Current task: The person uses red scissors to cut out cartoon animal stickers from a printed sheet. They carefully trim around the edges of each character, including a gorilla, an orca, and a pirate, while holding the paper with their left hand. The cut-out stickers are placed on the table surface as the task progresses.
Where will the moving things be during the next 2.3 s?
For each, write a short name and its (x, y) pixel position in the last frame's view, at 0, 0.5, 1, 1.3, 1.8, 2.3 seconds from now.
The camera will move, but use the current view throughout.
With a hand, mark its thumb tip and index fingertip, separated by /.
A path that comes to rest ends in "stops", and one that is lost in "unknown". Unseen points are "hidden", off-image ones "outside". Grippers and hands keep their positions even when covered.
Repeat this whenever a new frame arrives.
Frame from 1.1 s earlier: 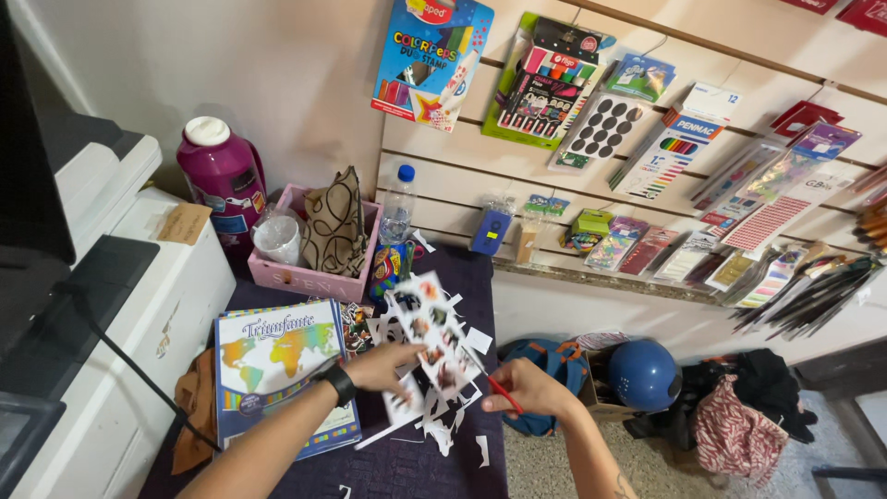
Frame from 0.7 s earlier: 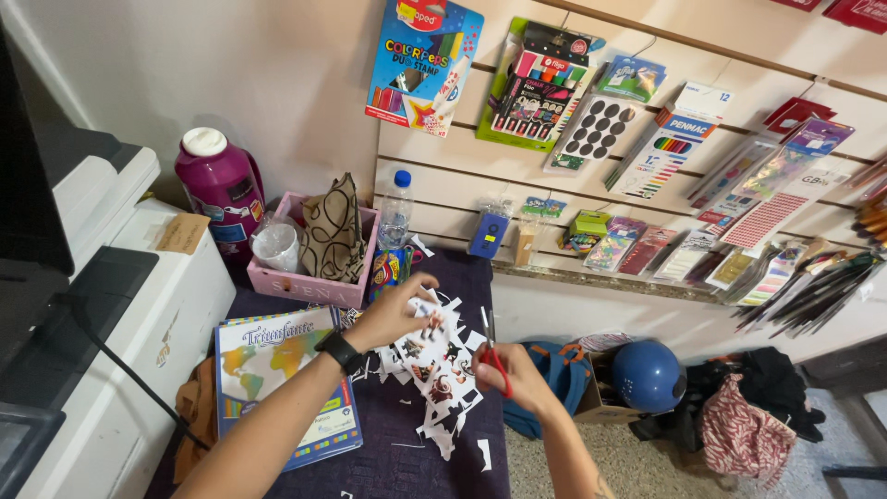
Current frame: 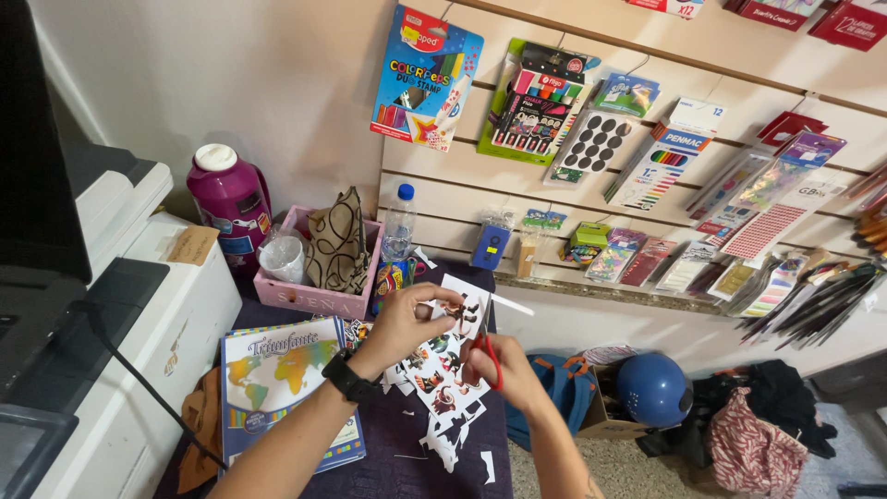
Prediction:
left hand: (453, 322)/(464, 304) (459, 308)/(456, 289) (470, 322)/(460, 306) (473, 319)/(462, 300) (467, 316)/(462, 292) (463, 319)/(460, 296)
right hand: (468, 353)/(466, 370) (465, 369)/(450, 379) (473, 358)/(450, 373) (476, 358)/(457, 380) (477, 367)/(476, 384) (477, 376)/(483, 383)

